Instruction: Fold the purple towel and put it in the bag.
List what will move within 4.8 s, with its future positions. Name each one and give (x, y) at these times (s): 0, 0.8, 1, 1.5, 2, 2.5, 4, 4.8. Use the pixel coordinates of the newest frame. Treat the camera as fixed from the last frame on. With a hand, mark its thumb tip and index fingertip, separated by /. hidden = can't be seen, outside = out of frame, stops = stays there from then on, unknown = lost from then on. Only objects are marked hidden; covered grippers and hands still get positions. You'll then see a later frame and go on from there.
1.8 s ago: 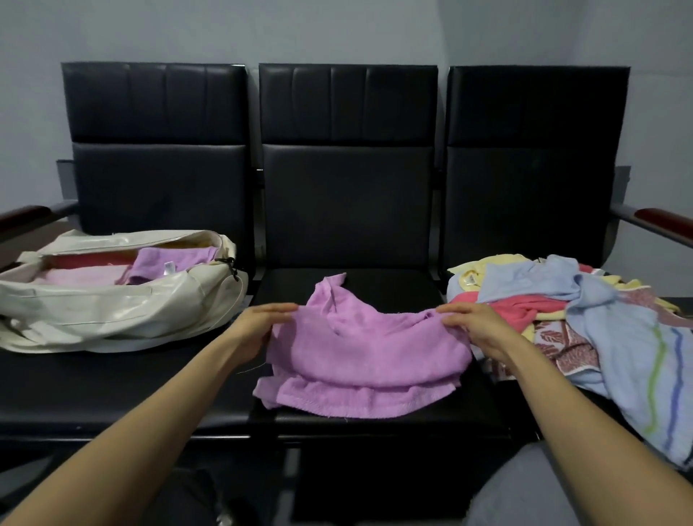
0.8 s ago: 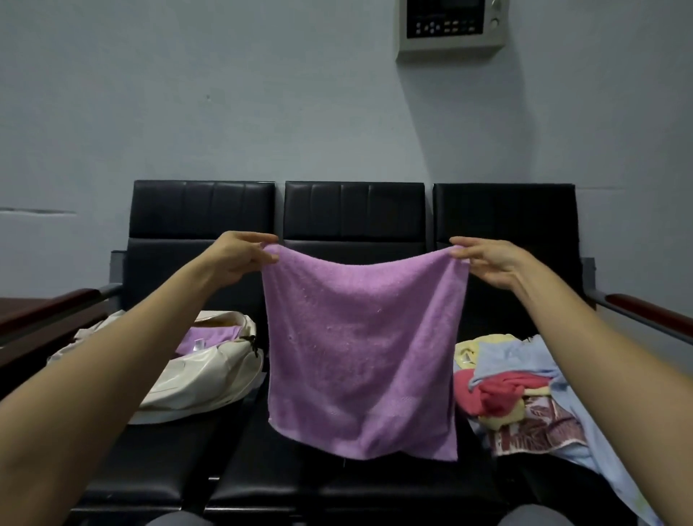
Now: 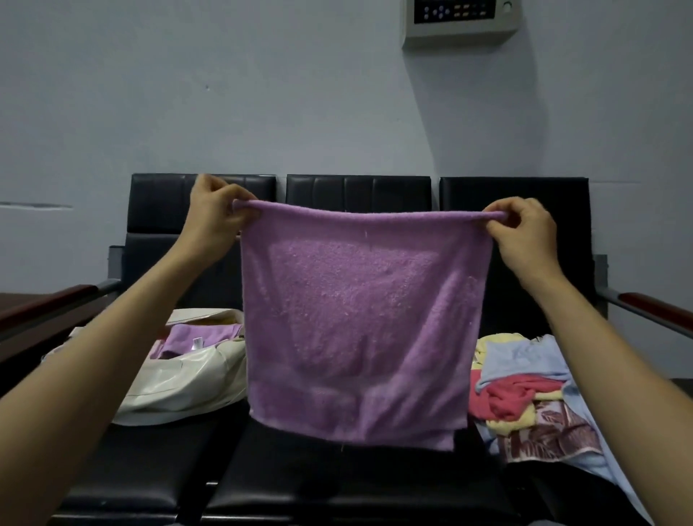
purple towel: (361, 325) (363, 412) (362, 415) (364, 399) (366, 382) (364, 330) (364, 414) (359, 417)
left hand: (255, 207)/(253, 199) (281, 353)/(284, 355) (281, 359)/(285, 360) (279, 318)/(282, 320) (274, 282)/(280, 266) (247, 218)/(243, 204) (270, 442)/(272, 434) (298, 404)/(293, 405)
right hand: (486, 217)/(483, 211) (436, 356)/(435, 351) (441, 364)/(440, 360) (447, 337)/(441, 328) (454, 295)/(445, 282) (491, 222)/(499, 211) (449, 445)/(445, 440) (392, 423)/(381, 408)

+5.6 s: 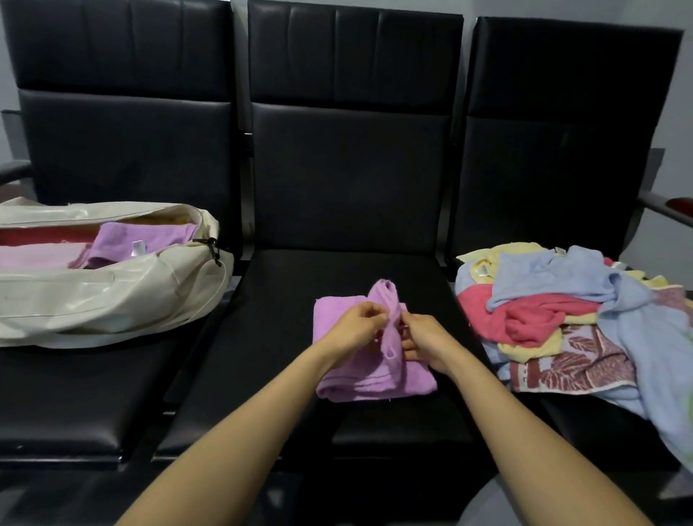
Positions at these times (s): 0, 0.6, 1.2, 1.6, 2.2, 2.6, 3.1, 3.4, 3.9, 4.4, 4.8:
purple towel: (376, 358) (371, 347) (357, 325) (340, 323) (342, 295) (331, 298) (296, 280) (152, 193) (114, 227) (100, 216) (111, 228)
left hand: (385, 317)/(390, 317) (333, 333)/(317, 341) (328, 308)/(310, 295) (309, 331)/(309, 278) (305, 317)/(299, 285) (297, 298)/(276, 277) (262, 295)/(258, 270) (126, 219)/(120, 194) (86, 254)/(63, 241) (66, 236)/(40, 225) (91, 258)/(78, 267)
right hand: (398, 310)/(386, 328) (403, 340)/(414, 329) (383, 309)/(399, 292) (365, 339)/(357, 293) (384, 302)/(378, 284) (368, 300)/(369, 279) (329, 299)/(329, 278) (217, 209)/(212, 192) (175, 236)/(170, 217) (167, 232)/(156, 212) (154, 235)/(172, 244)

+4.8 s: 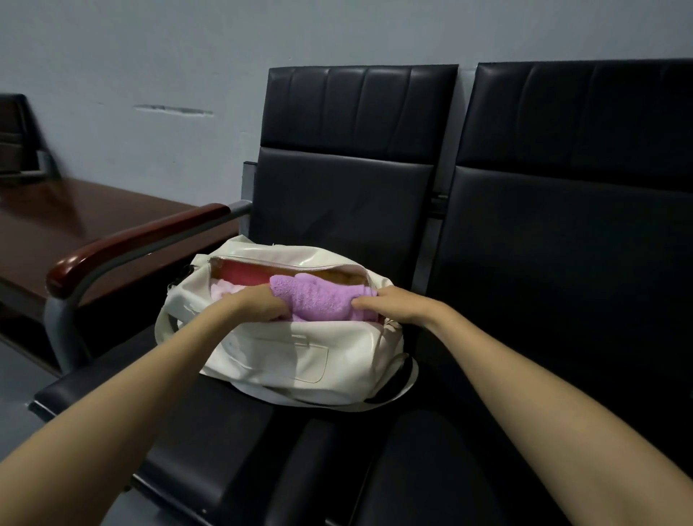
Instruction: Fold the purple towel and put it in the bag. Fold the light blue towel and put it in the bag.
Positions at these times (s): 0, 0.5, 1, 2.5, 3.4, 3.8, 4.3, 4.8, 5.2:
purple towel: (323, 299) (317, 303) (347, 307) hidden (312, 305) stops
left hand: (293, 318)/(278, 321) (306, 285)/(305, 285) (332, 299)/(335, 293) outside outside (505, 435)/(497, 427) (452, 443)/(439, 437) (518, 449)/(543, 436) outside
right hand: (350, 304)/(361, 314) (343, 298)/(341, 295) (387, 299)/(381, 303) outside outside outside outside (638, 452)/(633, 388) outside/(605, 508)

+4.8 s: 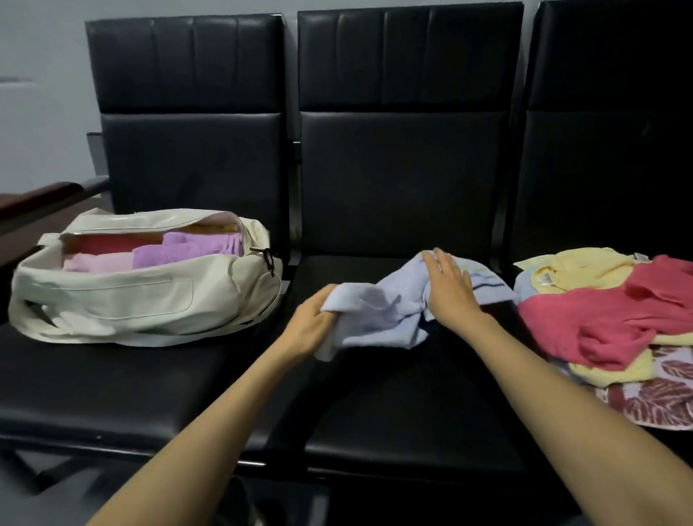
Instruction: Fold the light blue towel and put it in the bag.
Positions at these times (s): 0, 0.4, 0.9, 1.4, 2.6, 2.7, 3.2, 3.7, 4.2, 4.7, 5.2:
light blue striped towel: (403, 298) (404, 296) (412, 294) (426, 311) (404, 336) (404, 336) (421, 337) (413, 354) (413, 352) (410, 352) (404, 321)
left hand: (338, 306)/(356, 294) (392, 369)/(382, 364) (391, 339)/(383, 326) (312, 292)/(313, 291) (315, 344)/(311, 344) (305, 344)/(303, 344) (338, 346)/(332, 347) (333, 349)/(324, 352) (334, 322)/(316, 342) (359, 319)/(351, 323) (306, 292)/(315, 284)
right hand: (431, 296)/(427, 256) (417, 362)/(418, 338) (423, 309)/(410, 308) (449, 320)/(452, 330) (429, 386)/(433, 374) (445, 378)/(451, 369) (464, 361)/(465, 361) (468, 368)/(466, 366) (466, 341)/(477, 356) (461, 321)/(464, 317) (513, 309)/(500, 290)

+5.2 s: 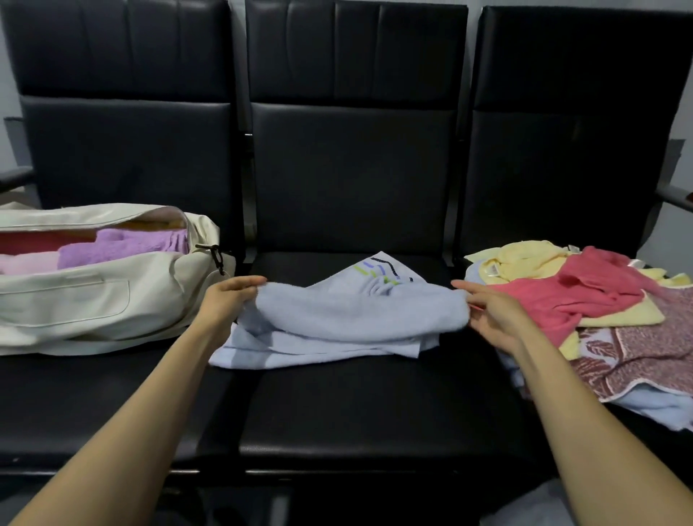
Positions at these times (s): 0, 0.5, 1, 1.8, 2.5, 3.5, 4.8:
light blue striped towel: (357, 316) (349, 316) (352, 322) (362, 239) (336, 305) (338, 260) (336, 306)
left hand: (257, 290)/(266, 281) (262, 296)/(266, 288) (262, 289)/(269, 288) (183, 110)/(191, 90) (167, 161)/(195, 136) (154, 125)/(147, 90) (189, 206)/(181, 190)
right hand: (459, 300)/(448, 282) (443, 268)/(450, 256) (446, 278)/(432, 276) (528, 110)/(532, 81) (512, 178)/(484, 142) (506, 128)/(516, 100) (480, 187)/(483, 174)

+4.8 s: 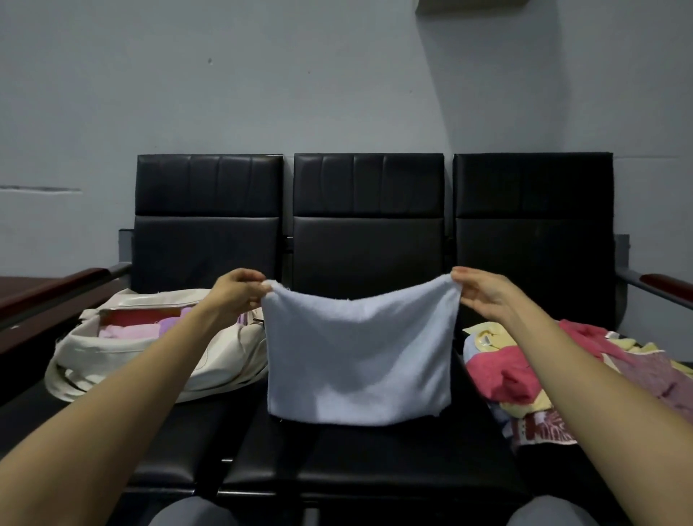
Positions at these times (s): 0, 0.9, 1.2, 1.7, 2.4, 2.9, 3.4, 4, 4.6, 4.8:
light blue striped towel: (360, 356) (373, 370) (368, 371) (369, 369) (365, 392) (365, 388) (388, 397) (388, 396) (385, 373) (383, 381)
left hand: (270, 291)/(267, 282) (273, 251)/(261, 247) (295, 294)/(289, 293) (290, 318)/(288, 306) (295, 386)/(280, 399) (303, 366)/(302, 361) (394, 378)/(402, 369) (357, 389)/(345, 382) (362, 366)/(350, 351) (360, 362)/(356, 341)
right hand: (448, 277)/(449, 270) (461, 252)/(468, 248) (437, 303)/(441, 299) (450, 319)/(448, 313) (430, 394)/(431, 399) (361, 412)/(348, 399) (404, 353)/(395, 367) (417, 391)/(424, 389) (407, 364)/(410, 357) (406, 362)/(398, 347)

